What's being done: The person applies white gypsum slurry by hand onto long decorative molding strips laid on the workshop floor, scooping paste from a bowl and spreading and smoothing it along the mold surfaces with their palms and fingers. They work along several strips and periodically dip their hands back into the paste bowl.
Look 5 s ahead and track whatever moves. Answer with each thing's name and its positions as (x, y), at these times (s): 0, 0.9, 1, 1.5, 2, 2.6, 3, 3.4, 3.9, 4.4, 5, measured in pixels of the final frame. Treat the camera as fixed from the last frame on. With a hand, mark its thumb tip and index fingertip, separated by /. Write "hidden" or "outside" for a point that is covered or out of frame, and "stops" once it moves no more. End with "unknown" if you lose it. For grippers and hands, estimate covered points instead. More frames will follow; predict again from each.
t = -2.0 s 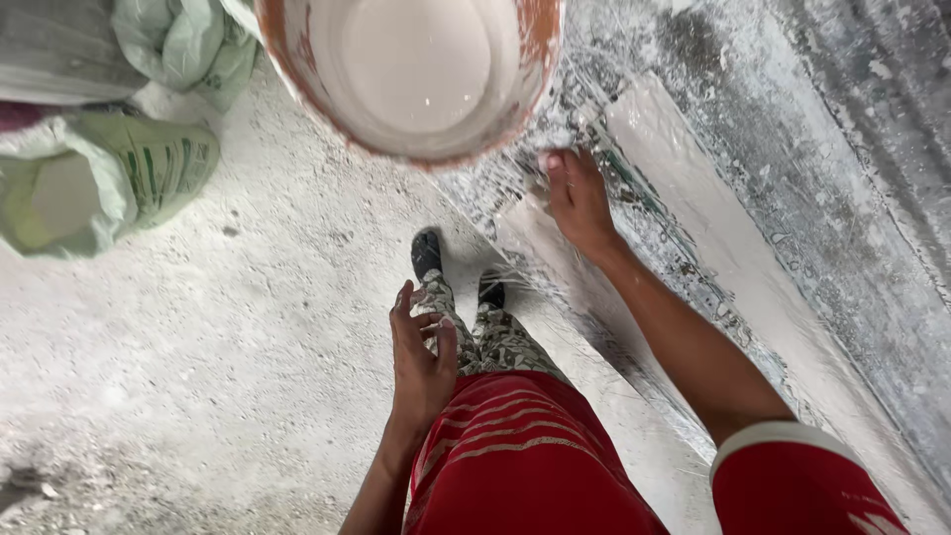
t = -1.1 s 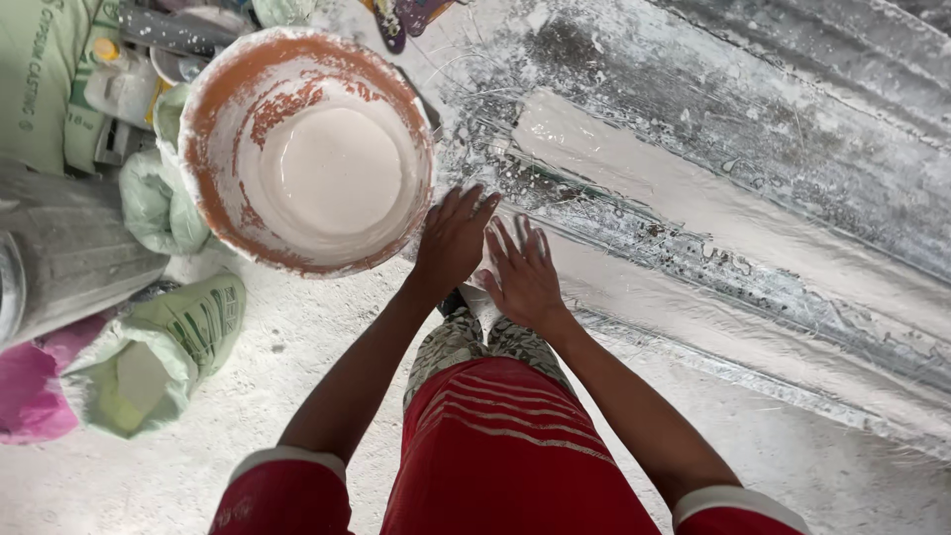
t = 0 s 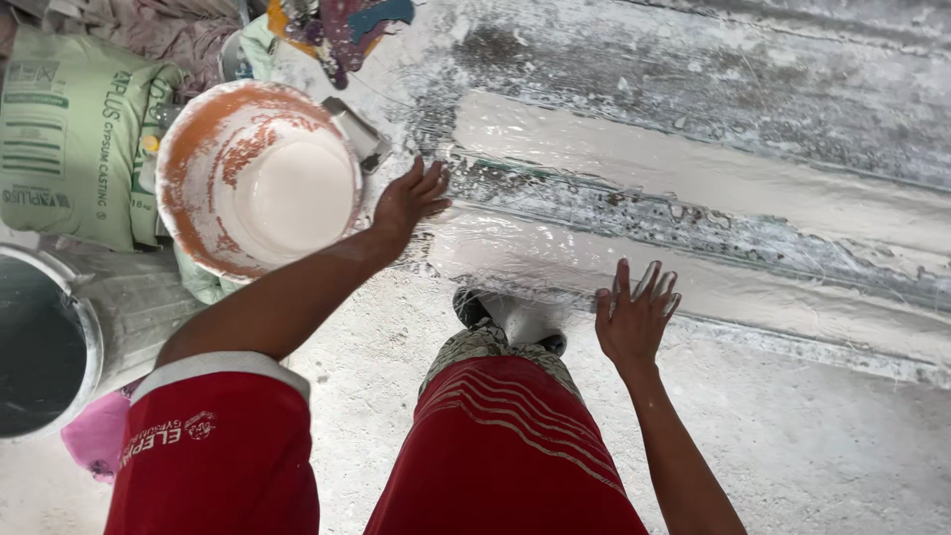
left hand: (401, 221)/(448, 198) (552, 226)/(608, 233) (585, 255)/(630, 251) (692, 271)/(738, 267) (795, 285)/(834, 281) outside outside outside outside outside outside
right hand: (604, 290)/(626, 259) (632, 306)/(656, 277) (634, 308)/(661, 282) (671, 319)/(700, 296) (786, 343)/(818, 324) outside outside outside outside outside outside

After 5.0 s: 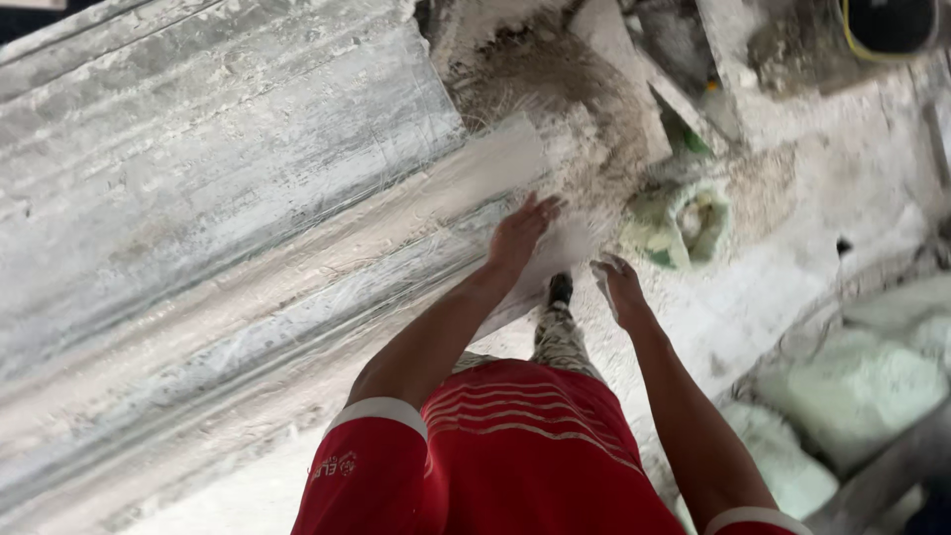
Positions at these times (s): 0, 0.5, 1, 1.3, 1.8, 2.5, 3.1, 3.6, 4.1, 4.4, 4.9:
tuft of plaster-coated white fibers: hidden (637, 205) (634, 194) (535, 242) hidden hidden hidden hidden hidden hidden hidden
left hand: (511, 235)/(556, 213) (615, 228)/(633, 193) (644, 227)/(655, 186) (509, 266)/(500, 253) (406, 328)/(390, 320) (390, 390)/(352, 396) (367, 402)/(322, 405) (417, 328)/(377, 320) (546, 268)/(521, 248) (588, 253)/(575, 208) (599, 224)/(592, 211)
right hand: (597, 257)/(596, 244) (618, 230)/(625, 181) (619, 208)/(611, 186) (570, 235)/(560, 224) (598, 232)/(579, 209) (407, 345)/(384, 308) (411, 333)/(398, 287) (542, 256)/(535, 213) (596, 188)/(594, 177) (572, 198)/(563, 205) (648, 187)/(634, 192)

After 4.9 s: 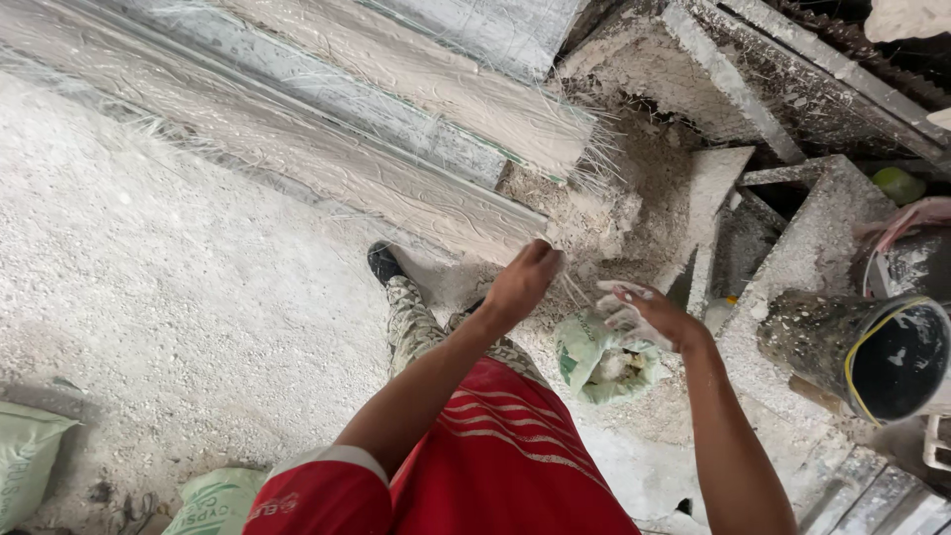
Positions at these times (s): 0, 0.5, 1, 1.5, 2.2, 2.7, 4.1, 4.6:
left hand: (557, 271)/(563, 256) (509, 242)/(511, 234) (426, 188)/(412, 178) (517, 273)/(515, 236) (494, 247)/(481, 211) (482, 294)/(473, 262) (394, 230)/(377, 209) (320, 192)/(301, 173)
right hand: (618, 288)/(606, 286) (523, 258)/(525, 229) (524, 252)/(526, 223) (535, 252)/(536, 243) (537, 254)/(542, 243) (529, 275)/(535, 229) (397, 207)/(381, 164) (320, 167)/(294, 122)

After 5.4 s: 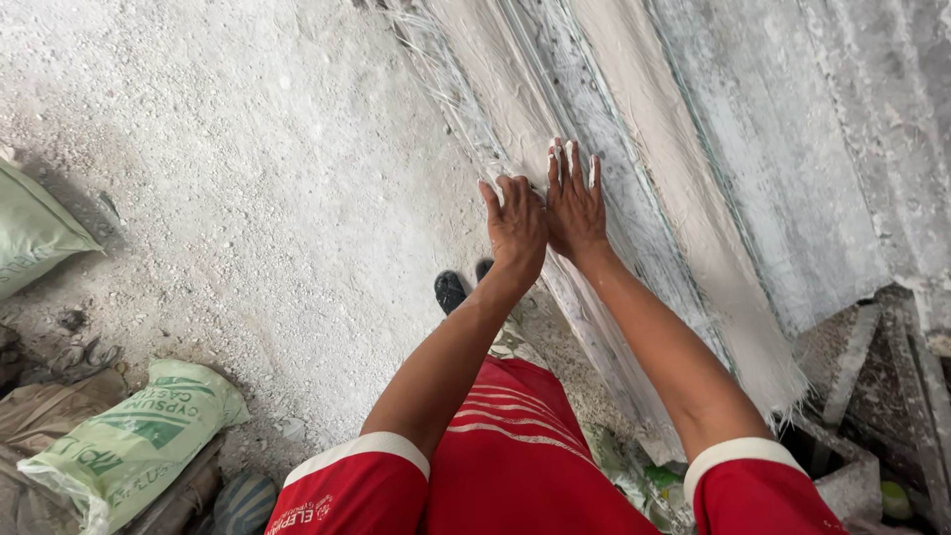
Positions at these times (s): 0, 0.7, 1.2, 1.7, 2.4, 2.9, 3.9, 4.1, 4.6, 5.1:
left hand: (524, 218)/(519, 188) (437, 60)/(425, 20) outside outside outside outside outside outside outside outside
right hand: (535, 195)/(558, 147) (445, 28)/outside outside outside outside outside outside outside outside outside

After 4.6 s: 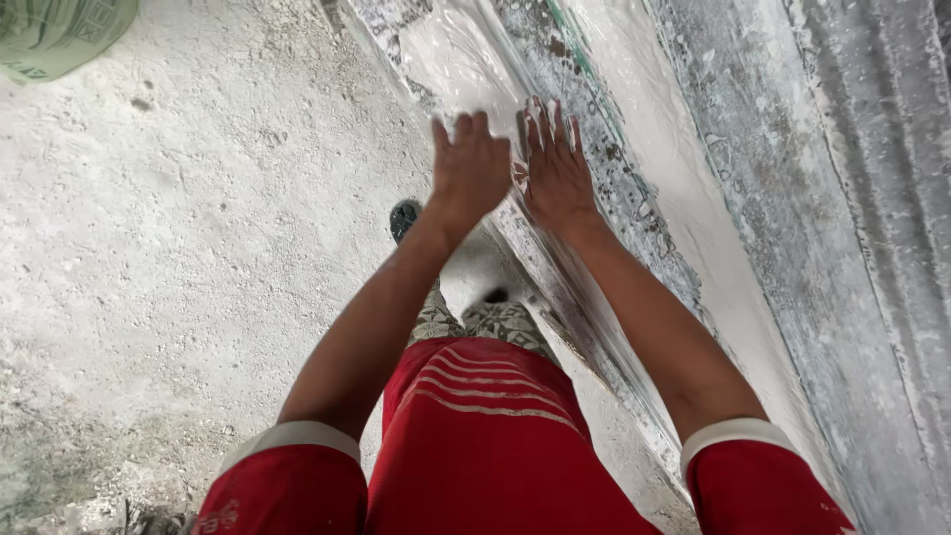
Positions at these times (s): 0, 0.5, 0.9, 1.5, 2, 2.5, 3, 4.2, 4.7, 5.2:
left hand: (504, 162)/(491, 154) (502, 248)/(505, 199) (485, 216)/(480, 166) (426, 26)/(408, 6) (340, 94)/(335, 91) (422, 176)/(408, 166) (528, 376)/(515, 380) outside outside outside
right hand: (521, 170)/(531, 115) (554, 250)/(570, 206) (499, 166)/(508, 114) (433, 47)/outside (475, 130)/(515, 78) (571, 286)/(612, 250) (652, 402)/(688, 378) outside outside outside

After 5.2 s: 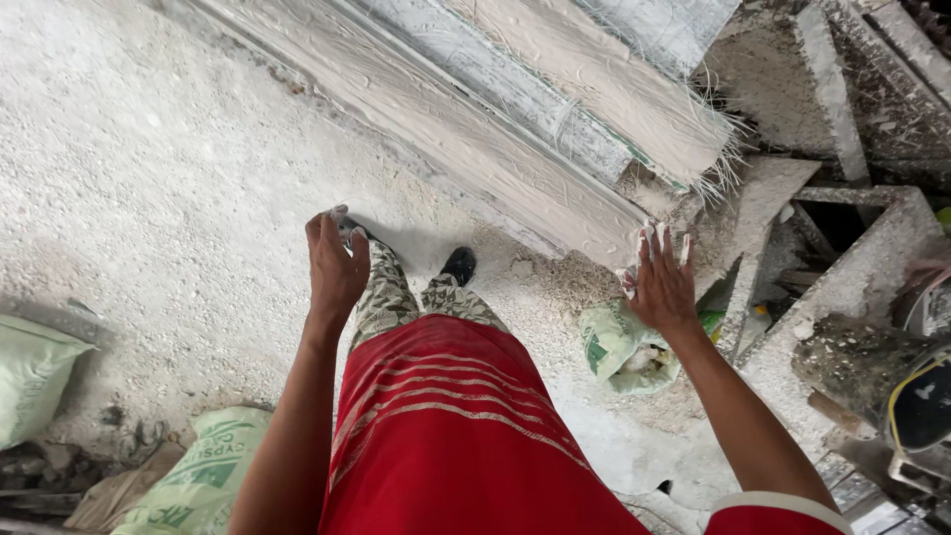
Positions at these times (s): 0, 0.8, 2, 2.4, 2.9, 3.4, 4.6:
left hand: (355, 234)/(339, 209) (351, 231)/(334, 207) outside outside outside outside unknown
right hand: (628, 278)/(649, 233) (557, 223)/(554, 181) outside outside outside outside outside

